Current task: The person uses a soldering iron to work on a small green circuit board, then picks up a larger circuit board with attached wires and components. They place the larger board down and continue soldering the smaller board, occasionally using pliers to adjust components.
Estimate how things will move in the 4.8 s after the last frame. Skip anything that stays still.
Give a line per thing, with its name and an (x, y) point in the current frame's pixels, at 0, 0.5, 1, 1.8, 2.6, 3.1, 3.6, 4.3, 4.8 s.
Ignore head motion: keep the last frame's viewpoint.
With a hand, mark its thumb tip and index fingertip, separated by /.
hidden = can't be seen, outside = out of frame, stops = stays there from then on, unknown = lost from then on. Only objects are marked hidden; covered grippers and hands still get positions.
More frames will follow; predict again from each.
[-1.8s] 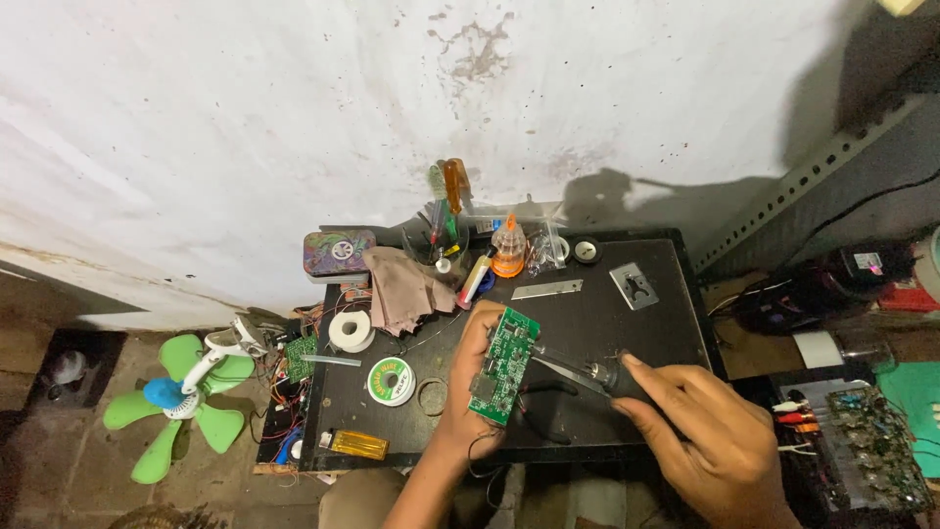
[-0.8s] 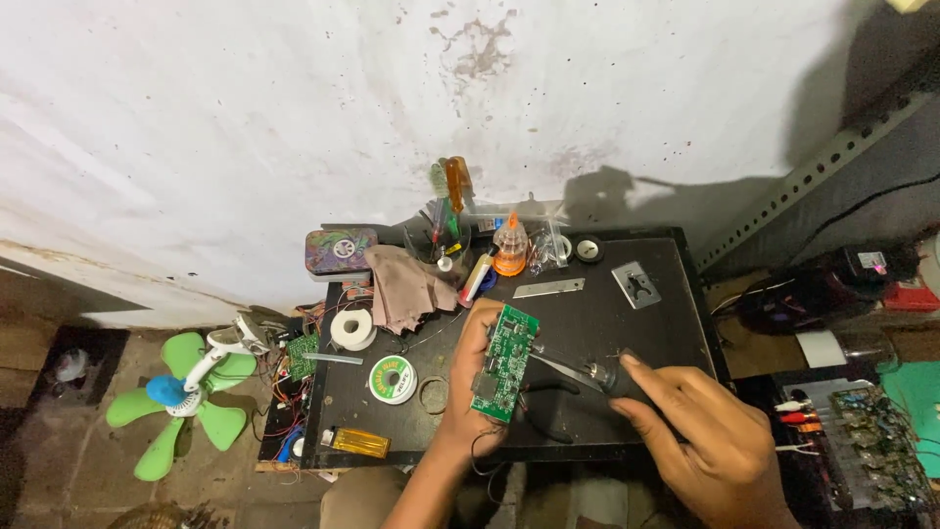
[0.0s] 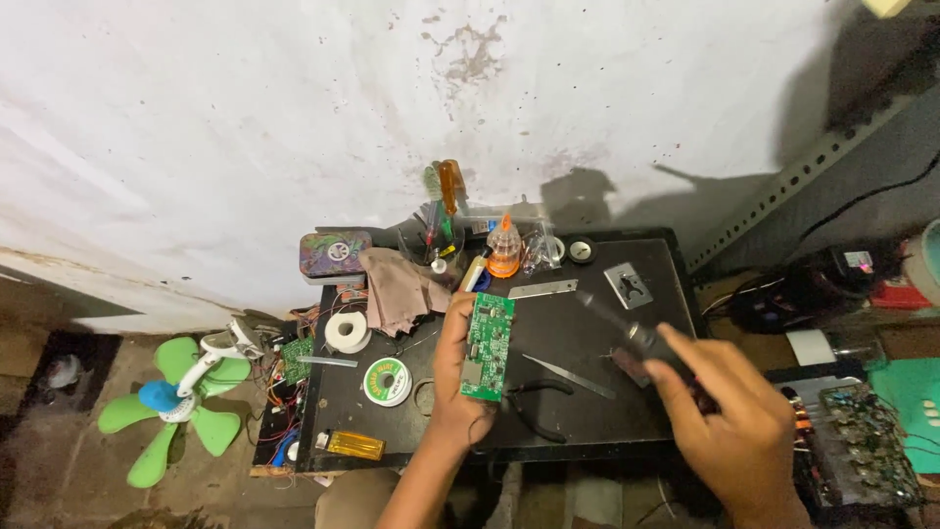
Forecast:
small green circuit board: (488, 347) (519, 362) (509, 369) (509, 376) (495, 364) (553, 366) (567, 377) (587, 352) (591, 364)
blue and black soldering iron: (656, 350) (661, 303) (652, 301) (650, 305) (646, 302) (653, 311) stops
left hand: (493, 361)/(501, 317) (519, 354)/(531, 334) (515, 355)/(529, 336) (522, 358)/(529, 343) (504, 354)/(521, 332) (564, 361)/(576, 340) (577, 374)/(593, 347) (584, 386)/(590, 346) (590, 400)/(595, 358)
right hand: (652, 369)/(667, 328) (658, 312)/(669, 299) (652, 310)/(666, 300) (642, 316)/(660, 302) (647, 304)/(673, 284) (579, 368)/(584, 334) (593, 371)/(594, 350) (600, 362)/(606, 350) (598, 374)/(611, 362)

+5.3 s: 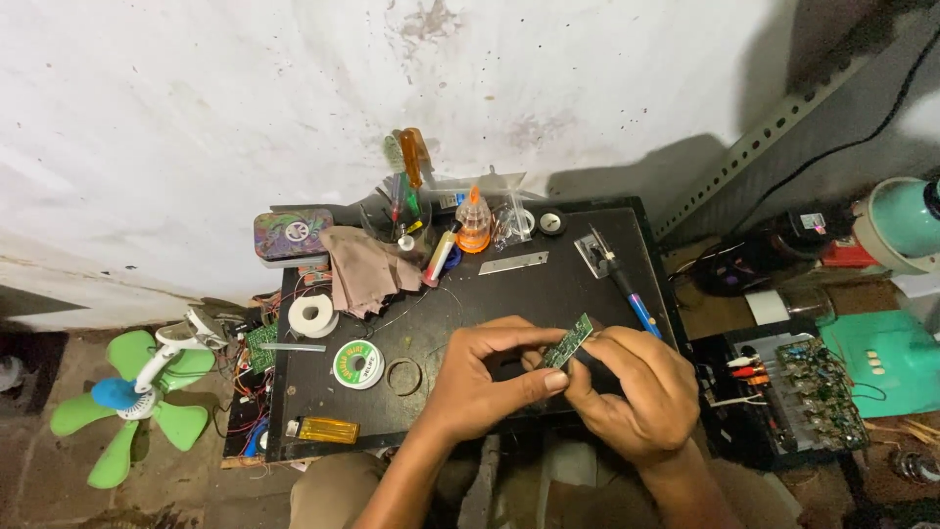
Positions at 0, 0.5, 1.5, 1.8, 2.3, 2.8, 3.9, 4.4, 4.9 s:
small green circuit board: (567, 345) (553, 332) (483, 286) (498, 311) (493, 309) stops
blue and black soldering iron: (621, 281) (621, 281) (621, 281) (623, 282) (615, 302) (547, 322) (569, 360) (577, 361) (588, 359)
small brown sandpaper piece: (599, 337) (599, 337) (599, 337) (599, 337) (599, 337) hidden (627, 251) (617, 265) (609, 276)
left hand: (564, 377)/(568, 340) (564, 362)/(551, 314) (497, 305)/(469, 266) (501, 332)/(485, 300) (492, 334)/(477, 309) (552, 331)/(570, 320) (579, 365)/(583, 390) (586, 366)/(594, 363) (591, 366)/(595, 397)
right hand: (572, 352)/(590, 344) (573, 343)/(586, 330) (639, 284)/(645, 276) (628, 301)/(642, 292) (628, 314)/(623, 309) (552, 350)/(542, 337) (645, 249)/(640, 247) (635, 267)/(639, 260) (621, 273)/(623, 266)

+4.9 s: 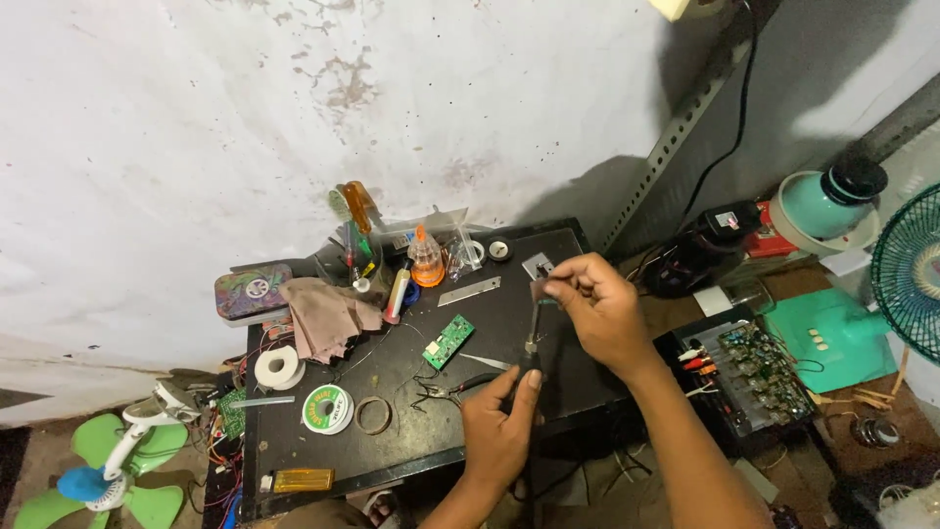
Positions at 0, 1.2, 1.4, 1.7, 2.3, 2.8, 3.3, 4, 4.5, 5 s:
small brown sandpaper piece: (543, 291) (550, 274) (542, 291) (552, 278) (552, 284) (539, 294) (526, 301) (525, 302) (550, 281) (543, 294)
left hand: (536, 375)/(545, 404) (519, 367)/(555, 385) (519, 367)/(559, 391) (506, 362)/(549, 387) (538, 380)/(515, 405) (536, 383)/(512, 400) stops
right hand: (551, 287)/(551, 281) (563, 268)/(562, 267) (552, 285)/(551, 279) (567, 273)/(565, 267) (567, 280)/(567, 272) (554, 287)/(557, 281) (535, 291)/(536, 291) (531, 295)/(535, 292) (563, 275)/(569, 271) (556, 287)/(564, 279)

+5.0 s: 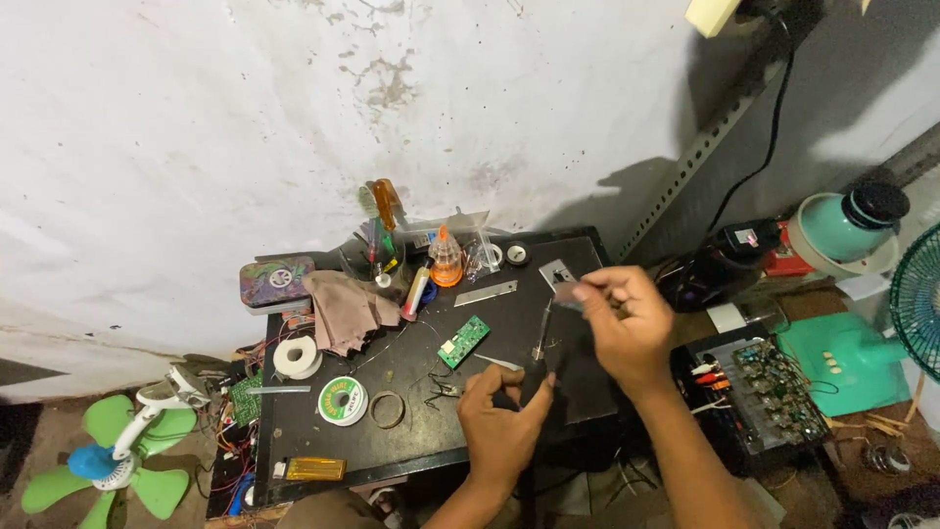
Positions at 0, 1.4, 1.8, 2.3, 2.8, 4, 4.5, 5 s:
small brown sandpaper piece: (567, 295) (565, 279) (602, 271) (565, 299) (558, 295) (576, 283) (572, 312) (570, 355)
left hand: (548, 380)/(526, 398) (559, 379)/(569, 390) (555, 385)/(553, 380) (558, 385)/(552, 386) (561, 385)/(565, 396) (542, 377)/(552, 425) (554, 373)/(572, 380) (550, 369)/(548, 355)
right hand: (579, 290)/(588, 283) (579, 274)/(582, 270) (618, 263)/(618, 265) (578, 294)/(585, 286) (566, 287)/(571, 282) (592, 273)/(590, 275) (581, 306)/(580, 297) (581, 347)/(581, 350)

